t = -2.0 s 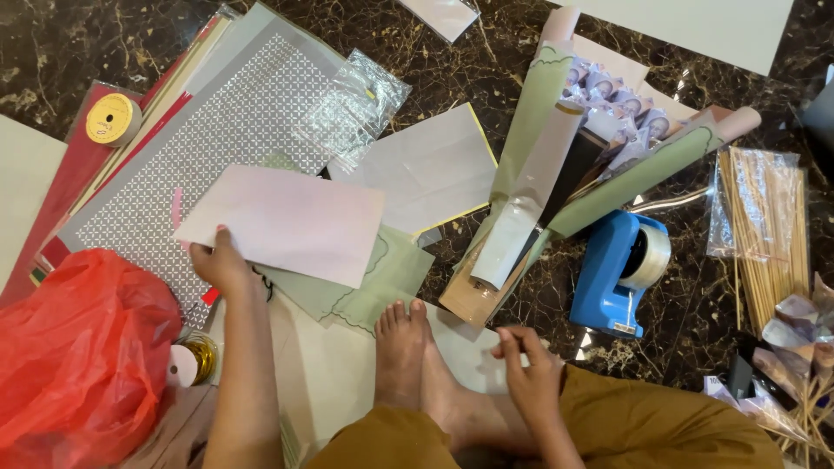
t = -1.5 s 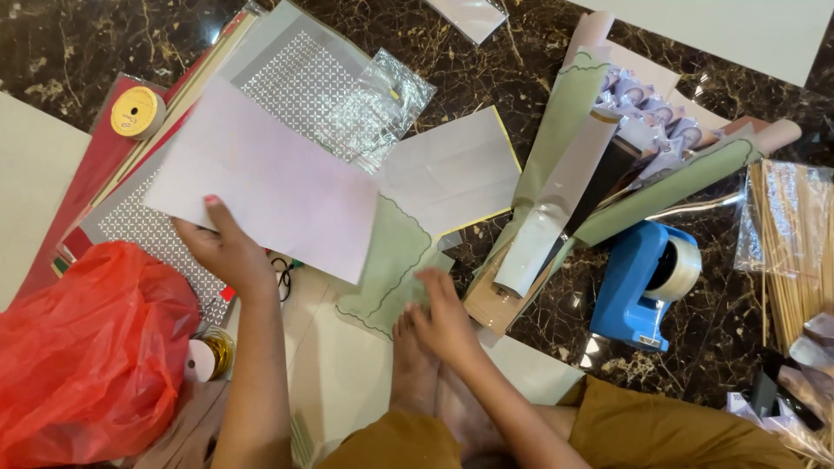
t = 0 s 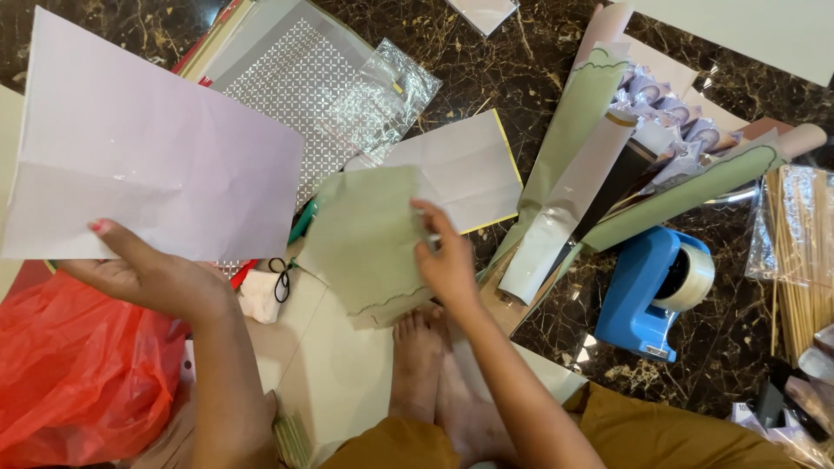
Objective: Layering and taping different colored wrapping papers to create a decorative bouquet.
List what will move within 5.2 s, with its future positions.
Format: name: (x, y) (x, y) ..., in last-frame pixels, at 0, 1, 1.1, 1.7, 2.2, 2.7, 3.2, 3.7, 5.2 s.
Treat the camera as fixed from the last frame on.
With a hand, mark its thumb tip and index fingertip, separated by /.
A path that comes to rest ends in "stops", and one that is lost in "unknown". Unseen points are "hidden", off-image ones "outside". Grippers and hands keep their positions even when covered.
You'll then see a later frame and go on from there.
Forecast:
pink and white paper sheet: (150, 163) (163, 153) (182, 145) (457, 230) (603, 378) (570, 305) (547, 288) (529, 324) (519, 295)
green scallop-edged paper sheets: (371, 242) (393, 227) (394, 222) (438, 229) stops
left hand: (101, 228)/(48, 222) (119, 218)/(59, 208) (140, 208)/(84, 195) (370, 230)/(368, 201) (520, 405)/(539, 422) (478, 325)/(515, 328) (487, 320)/(491, 262) (494, 306)/(491, 268) (515, 332)/(489, 300)
right hand: (423, 254)/(413, 203) (417, 272)/(432, 235) (415, 272)/(439, 232) (499, 307)/(545, 245) (659, 351)/(672, 343) (639, 322)/(628, 300) (575, 323)/(595, 298) (556, 327)/(569, 312) (532, 333)/(577, 304)

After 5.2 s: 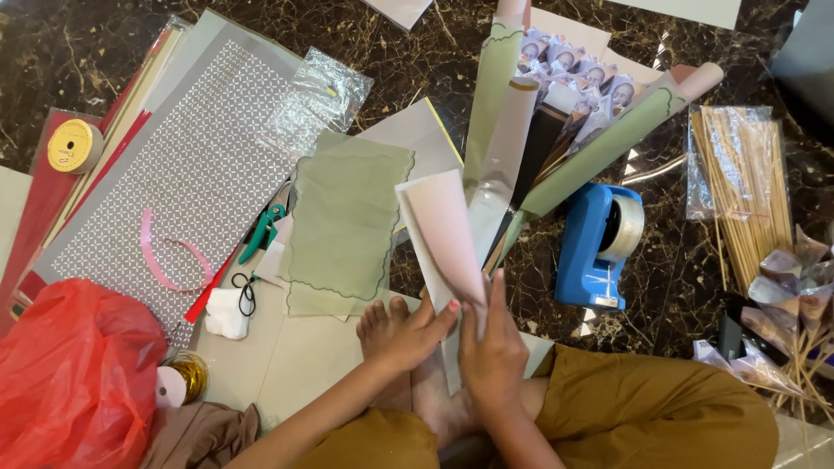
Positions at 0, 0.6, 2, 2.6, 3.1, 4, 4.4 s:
pink and white paper sheet: (453, 274) (451, 287) (518, 319) (501, 322) (339, 230) (351, 255) (351, 255)
grey gold-edged paper sheet: (421, 146) (421, 146) (421, 146) (421, 146) (421, 146) (389, 136) (373, 108)
left hand: (451, 310)/(434, 284) (455, 313)/(446, 293) (480, 353)/(483, 326) (469, 340)/(472, 322) (335, 238)/(330, 233) (345, 275)/(321, 257) (346, 274)/(319, 255)
right hand: (469, 308)/(503, 272) (428, 350)/(453, 299) (603, 257)/(598, 258) (586, 242)/(578, 216) (407, 256)/(414, 239) (407, 184)/(457, 175) (419, 137)/(421, 139)

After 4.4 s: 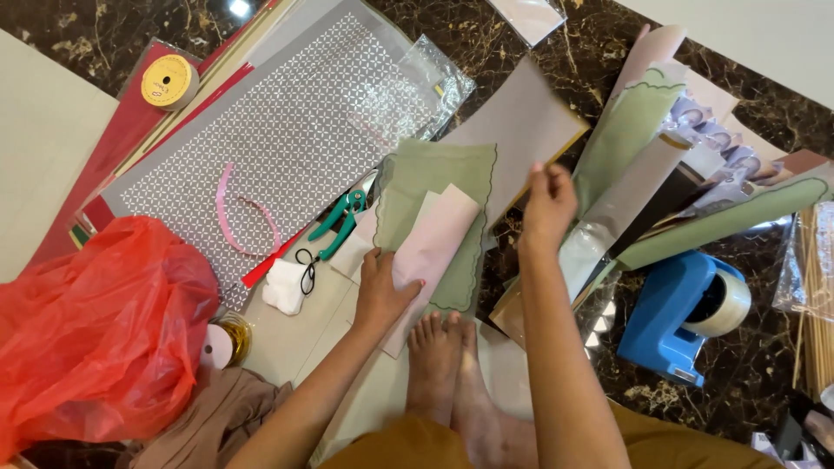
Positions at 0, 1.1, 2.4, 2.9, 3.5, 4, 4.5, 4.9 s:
pink and white paper sheet: (425, 264) (471, 302) stops
grey gold-edged paper sheet: (515, 133) (540, 319) (617, 362) (685, 374) (656, 376) (643, 372) (636, 364) (637, 336)
left hand: (421, 285)/(393, 257) (457, 296)/(504, 297) (563, 394)/(541, 292) (577, 381)/(555, 290) (591, 369)/(588, 314) (575, 373)/(587, 343) (572, 359)/(582, 335) (601, 332)/(605, 302)
right hand: (537, 167)/(538, 168) (507, 371)/(513, 353) (573, 373)/(584, 336) (693, 377)/(717, 349) (610, 366)/(640, 340) (587, 373)/(613, 355) (587, 368)/(665, 338) (592, 322)/(603, 326)

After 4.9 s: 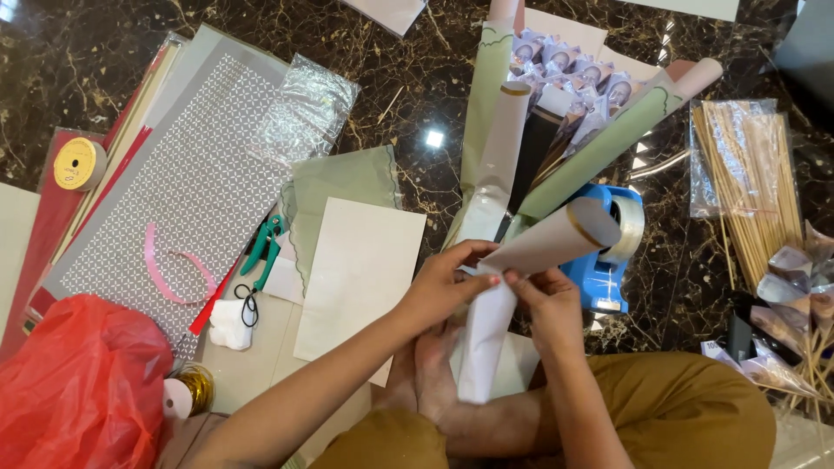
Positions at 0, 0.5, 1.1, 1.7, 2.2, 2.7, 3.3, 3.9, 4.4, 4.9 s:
grey gold-edged paper sheet: (508, 274) (512, 217) (517, 202) (509, 194) (507, 187) (510, 187) (505, 180) (499, 181) stops
left hand: (497, 280)/(499, 251) (496, 219)/(484, 209) (500, 217)/(494, 212) (498, 220)/(495, 201) (508, 219)/(506, 198) (505, 225)/(507, 197) (485, 216)/(493, 185) (494, 201)/(482, 187) (490, 200)/(485, 185) (487, 208)/(483, 184)
right hand: (501, 274)/(515, 275) (518, 217)/(526, 227) (519, 207)/(540, 216) (515, 208)/(530, 220) (527, 195)/(556, 198) (563, 147)/(580, 108) (582, 146)/(602, 131) (586, 150)/(599, 142) (582, 151)/(595, 142) (627, 119)/(644, 113)

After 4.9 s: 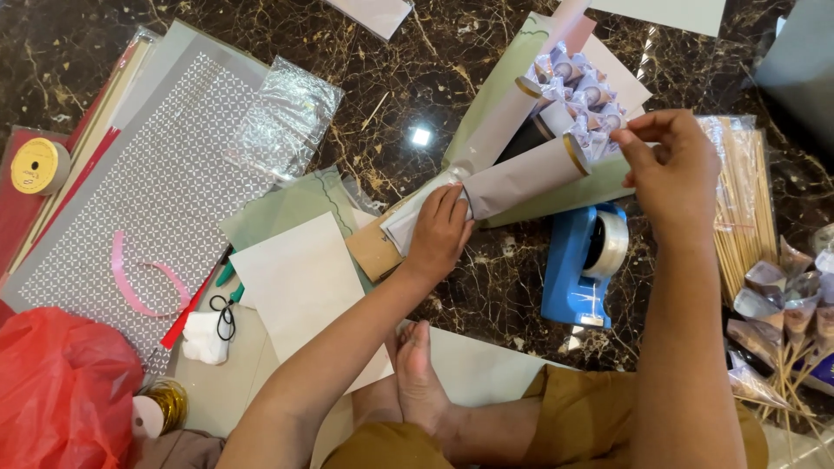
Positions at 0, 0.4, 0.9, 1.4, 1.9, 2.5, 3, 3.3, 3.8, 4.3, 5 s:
strip of clear tape: hidden hidden hidden hidden (590, 340) (600, 342) (487, 265) (470, 221) (466, 219) stops
right hand: (614, 139)/(632, 133) (567, 172)/(602, 129) (632, 291)/(659, 282) (605, 314)/(642, 308) (594, 356)/(619, 352) (608, 361)/(624, 356) (496, 266)/(518, 272) (475, 225)/(495, 232) (471, 224)/(492, 228) (467, 217)/(489, 226) (468, 225)/(502, 229)

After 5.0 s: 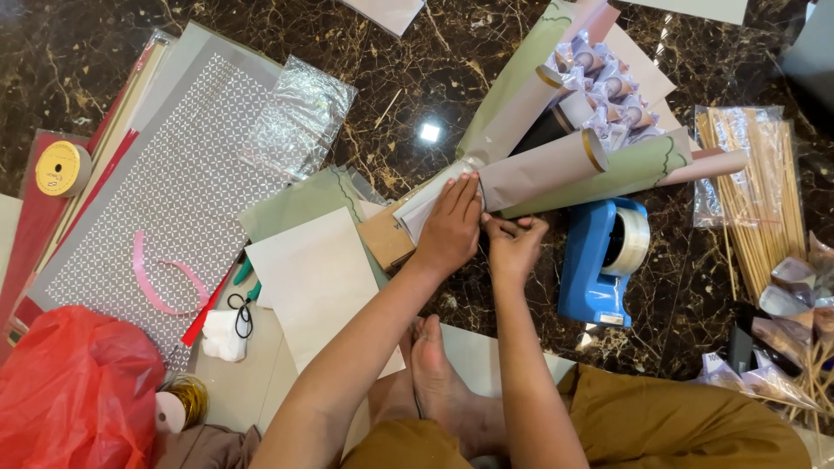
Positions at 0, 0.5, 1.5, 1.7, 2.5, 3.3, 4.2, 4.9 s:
strip of clear tape: hidden hidden hidden hidden (622, 330) (484, 171) (474, 170) (474, 168)
right hand: (487, 218)/(521, 221) (487, 217)/(521, 226) (612, 300)/(643, 301) (623, 306)/(663, 293) (616, 338)/(643, 336) (489, 179)/(504, 159) (482, 172)/(488, 156) (474, 169)/(482, 116)

